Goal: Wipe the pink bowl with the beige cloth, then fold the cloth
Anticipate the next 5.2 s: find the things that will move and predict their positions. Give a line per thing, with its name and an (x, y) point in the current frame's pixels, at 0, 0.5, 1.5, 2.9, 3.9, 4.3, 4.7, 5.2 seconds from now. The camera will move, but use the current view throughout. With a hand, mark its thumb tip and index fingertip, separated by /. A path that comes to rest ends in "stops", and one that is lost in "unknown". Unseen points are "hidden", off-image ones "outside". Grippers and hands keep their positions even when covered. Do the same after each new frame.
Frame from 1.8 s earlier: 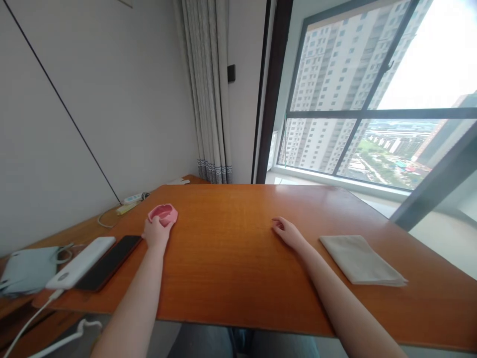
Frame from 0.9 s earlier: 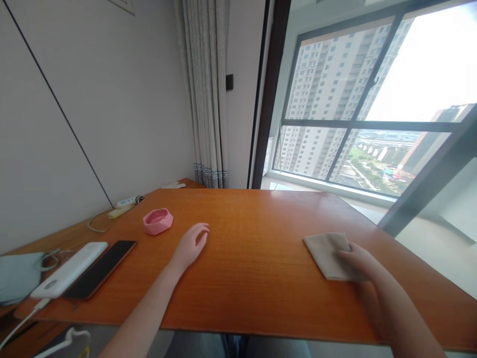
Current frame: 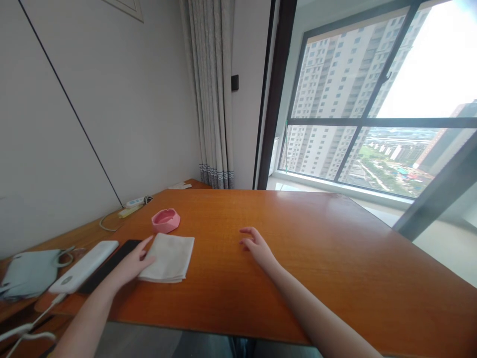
pink bowl: (166, 221) (166, 221) (166, 221) (166, 221) (225, 214) (251, 227) stops
beige cloth: (167, 258) (151, 261) stops
left hand: (158, 254)/(154, 238) (152, 248)/(152, 235) (259, 243)/(261, 245) (221, 218)/(220, 207) (228, 222)/(223, 221) (257, 240)/(251, 239) (258, 244)/(253, 240) (146, 236)/(150, 228)
right hand: (243, 242)/(241, 233) (261, 233)/(258, 227) (257, 242)/(252, 239) (256, 235)/(254, 225) (258, 225)/(256, 222) stops

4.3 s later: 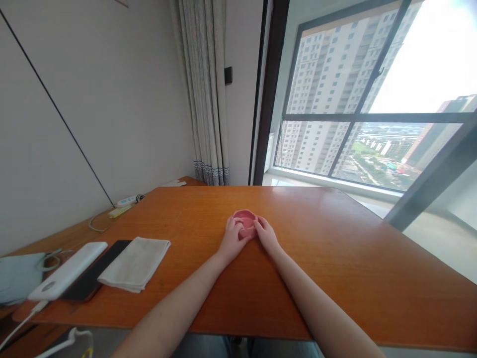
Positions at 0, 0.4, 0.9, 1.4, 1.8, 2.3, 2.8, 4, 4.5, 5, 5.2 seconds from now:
pink bowl: (245, 223) (245, 225) (245, 226) (245, 227) (244, 225) (244, 223) (243, 221) (240, 213) (242, 212) (239, 216) (244, 212)
beige cloth: (136, 263) (136, 263) (144, 262) (148, 260) (230, 215) (258, 219) hidden (248, 223) (250, 223) (249, 224) (255, 219)
left hand: (252, 236)/(246, 234) (253, 239)/(248, 236) (136, 236)/(141, 228) (146, 238)/(141, 242) (216, 202)/(222, 207) (240, 207)/(239, 209) (236, 219)/(233, 212) (238, 216)/(232, 207) (242, 218)/(234, 209) (242, 218)/(233, 207) (246, 221)/(230, 205)
right hand: (255, 220)/(252, 217) (256, 223)/(252, 220) (256, 222)/(252, 220) (256, 222)/(252, 220) (257, 217)/(254, 213) (266, 212)/(263, 208) unknown

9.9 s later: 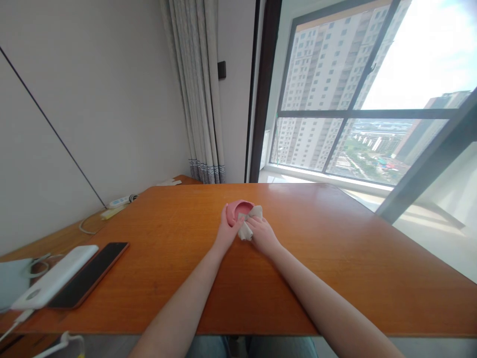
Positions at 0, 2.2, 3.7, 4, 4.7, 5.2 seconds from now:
pink bowl: (240, 212) (239, 214) hidden (247, 224) (232, 216) (239, 216)
beige cloth: (250, 220) (257, 215) (252, 213) (258, 213) (248, 212) (260, 216)
right hand: (245, 230)/(244, 231) (250, 222)/(257, 205) (250, 216)/(250, 205) (258, 217)/(254, 213) (250, 221)/(252, 202) (254, 216)/(250, 215)

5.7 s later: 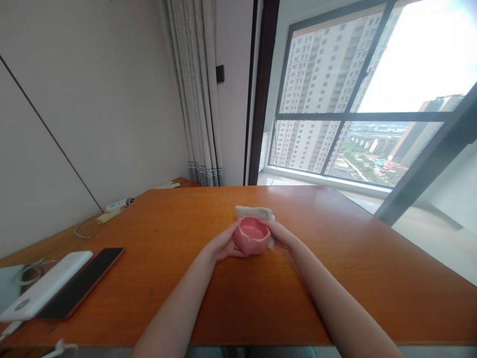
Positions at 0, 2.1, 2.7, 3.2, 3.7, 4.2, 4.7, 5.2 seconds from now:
pink bowl: (252, 236) (244, 221) (233, 218) (246, 228) (246, 225) (248, 223) (250, 225) (249, 232)
beige cloth: (257, 214) (262, 214) (252, 227) (265, 228) stops
left hand: (240, 220)/(249, 226) (240, 219)/(232, 210) (230, 215)/(224, 211) (236, 216)/(239, 219) (232, 216)/(236, 220) (246, 225)/(239, 219) (241, 219)/(245, 229) (240, 221)/(246, 229)

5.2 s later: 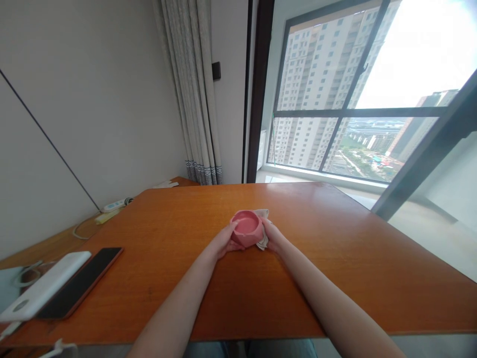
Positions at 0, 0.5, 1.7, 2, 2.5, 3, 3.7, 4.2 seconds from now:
pink bowl: (247, 229) hidden (242, 222) (230, 218) (251, 224) (305, 212) (307, 216) (308, 215)
beige cloth: (263, 228) hidden (261, 226) (248, 232) (252, 246) (248, 234) (249, 236) (228, 229)
left hand: (238, 218)/(244, 227) (228, 210)/(231, 217) (232, 215)/(233, 219) (219, 212)/(225, 212) (233, 214)/(242, 213) (258, 259)/(258, 247) (255, 254)/(256, 251) (195, 217)/(195, 212)

